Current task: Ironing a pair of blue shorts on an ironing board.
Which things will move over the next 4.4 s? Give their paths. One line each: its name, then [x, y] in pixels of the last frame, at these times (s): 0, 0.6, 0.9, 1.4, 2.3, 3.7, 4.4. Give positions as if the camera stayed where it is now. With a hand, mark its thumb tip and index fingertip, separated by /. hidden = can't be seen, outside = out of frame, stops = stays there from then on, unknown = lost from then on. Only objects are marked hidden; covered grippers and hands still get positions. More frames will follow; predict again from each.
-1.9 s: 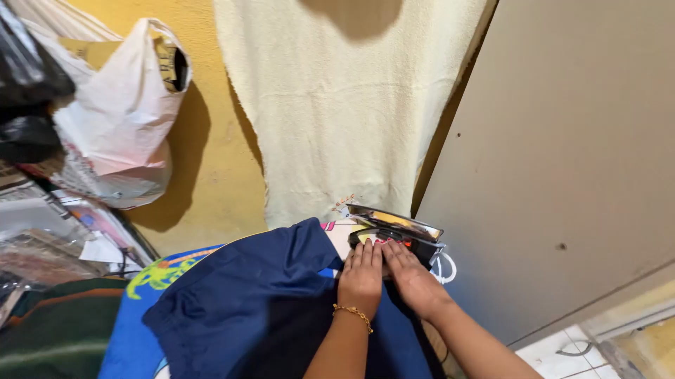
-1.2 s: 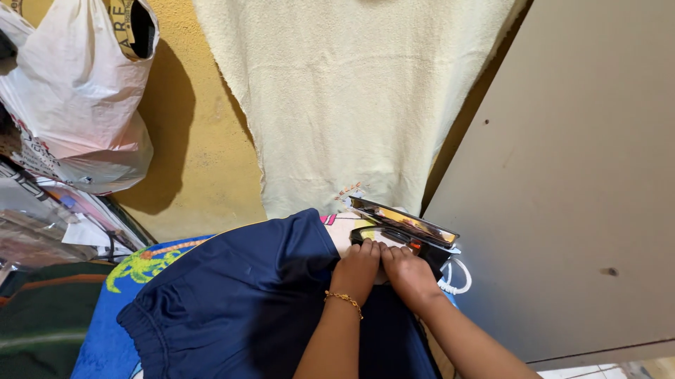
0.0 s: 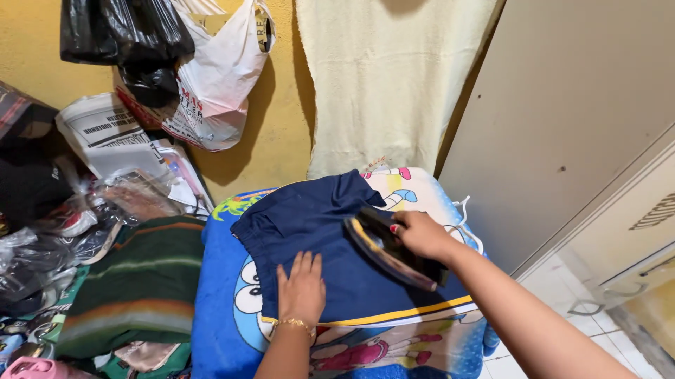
black and chrome clothes iron: [392, 251] [393, 285] [399, 281] [338, 300] [318, 301] [377, 281] [311, 288]
left hand: [322, 281]/[316, 254] [313, 322]/[293, 281] [279, 291]/[282, 279] [260, 316]/[268, 282] [253, 319]/[255, 285] [248, 322]/[251, 288] [248, 325]/[251, 288]
right hand: [394, 228]/[391, 223] [374, 261]/[386, 267] [379, 258]/[391, 266] [314, 281]/[336, 285] [300, 276]/[319, 281] [359, 250]/[372, 257] [287, 269]/[308, 267]

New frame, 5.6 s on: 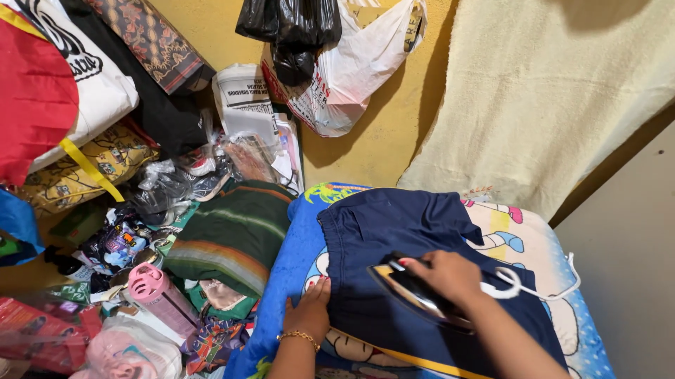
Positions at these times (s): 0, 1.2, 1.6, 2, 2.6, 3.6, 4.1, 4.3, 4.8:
black and chrome clothes iron: [424, 292] [482, 295] [500, 317] [479, 330] [506, 348] [496, 364] [519, 367] [500, 357] [562, 369]
left hand: [318, 308]/[328, 280] [322, 297]/[330, 279] [358, 284]/[360, 259] [358, 306]/[353, 270] [360, 306]/[355, 271] stops
right hand: [404, 263]/[421, 268] [467, 261]/[483, 272] [487, 272]/[504, 290] [466, 295]/[486, 302] [510, 307]/[517, 319] [503, 357]/[505, 330] [531, 351]/[532, 334] [498, 344]/[499, 324] [569, 357]/[575, 335]

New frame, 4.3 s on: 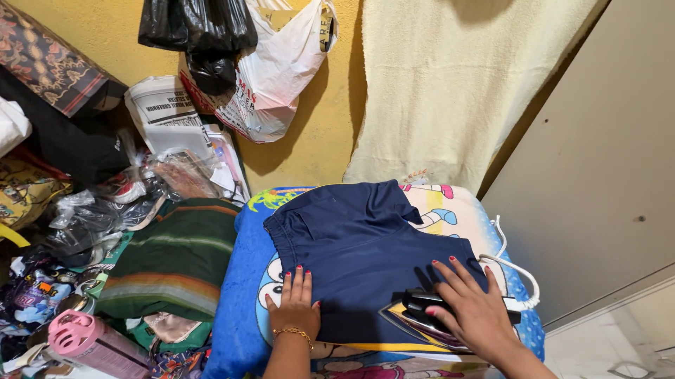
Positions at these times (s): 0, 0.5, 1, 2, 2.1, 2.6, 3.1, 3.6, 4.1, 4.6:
black and chrome clothes iron: [441, 317] [492, 314] [435, 310] [420, 279] [406, 280] [471, 266] [429, 251] [455, 255] [456, 256] [425, 298]
right hand: [438, 306]/[437, 288] [496, 302]/[499, 283] [431, 299]/[432, 280] [421, 266]/[420, 253] [406, 268]/[406, 255] [464, 248]/[472, 243] [423, 234]/[426, 227] [451, 232]/[456, 228] [456, 233]/[458, 229] [428, 283]/[428, 269]

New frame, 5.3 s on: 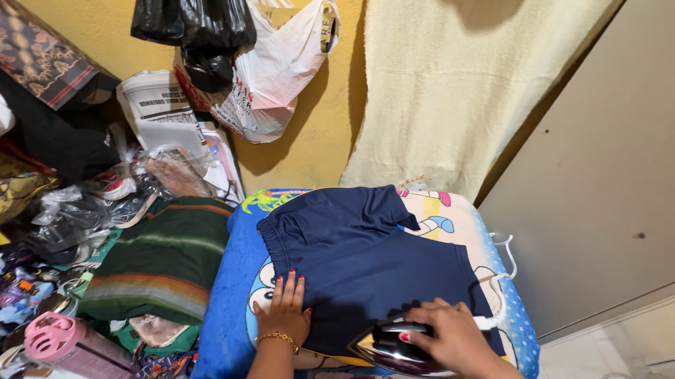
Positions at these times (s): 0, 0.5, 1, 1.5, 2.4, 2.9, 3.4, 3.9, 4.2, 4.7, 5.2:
black and chrome clothes iron: [406, 346] [478, 340] [420, 333] [358, 339] [440, 327] [420, 306] [464, 288] [488, 270] [480, 235] [461, 202] [459, 214]
left hand: [310, 311]/[301, 277] [309, 315]/[303, 278] [289, 295]/[271, 290] [282, 290]/[301, 259] [287, 294]/[298, 267] [290, 297]/[300, 269] [288, 300]/[299, 273] [289, 304]/[299, 274] [306, 292]/[303, 281] [414, 237]/[413, 211] [425, 260]/[422, 232]
right hand: [410, 337]/[405, 321] [483, 324]/[487, 312] [423, 320]/[425, 302] [352, 326]/[357, 311] [437, 308]/[444, 298] [416, 283]/[424, 278] [458, 261]/[469, 254] [495, 235]/[503, 236] [484, 211]/[482, 210] [440, 221]/[443, 215] [441, 241]/[435, 227]

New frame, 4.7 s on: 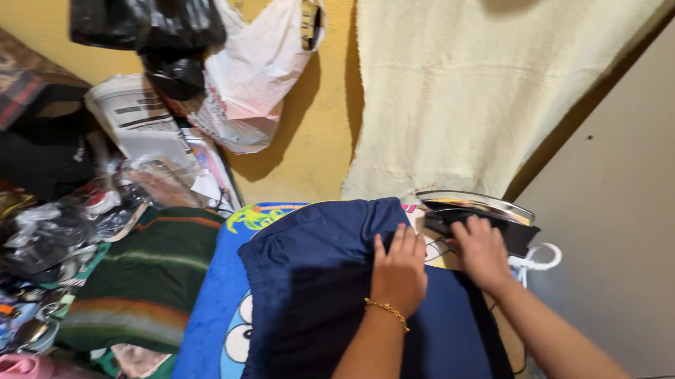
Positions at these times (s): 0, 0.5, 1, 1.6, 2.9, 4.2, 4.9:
black and chrome clothes iron: [480, 218] [481, 235] stops
navy blue shorts with yellow stripes: [348, 295] [348, 295] [348, 295] [348, 295] outside [369, 354] [365, 347]
left hand: [418, 265]/[419, 235] [433, 290]/[430, 256] [366, 352]/[363, 307] outside/[311, 356] outside [320, 337]/[314, 292] [285, 303]/[277, 284]
right hand: [453, 241]/[457, 233] [454, 265]/[447, 247] [377, 366]/[387, 302] outside outside [389, 349]/[401, 302] [405, 290]/[387, 267]

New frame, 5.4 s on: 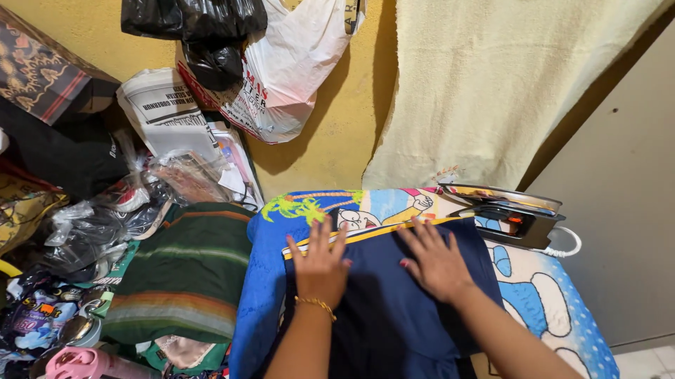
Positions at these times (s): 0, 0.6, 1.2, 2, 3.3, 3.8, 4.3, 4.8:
navy blue shorts with yellow stripes: [385, 305] [385, 305] [385, 305] [384, 329] [427, 356] [418, 335] [438, 365] [414, 337]
left hand: [342, 261]/[335, 222] [426, 360]/[424, 311] outside outside/[512, 375] outside/[375, 363] outside/[422, 360] outside/[431, 339] outside/[410, 334]
right hand: [409, 260]/[404, 225] [447, 370]/[449, 315] outside [499, 377]/[503, 350] outside [512, 369]/[554, 362] [536, 371]/[562, 339] [508, 374]/[506, 334]

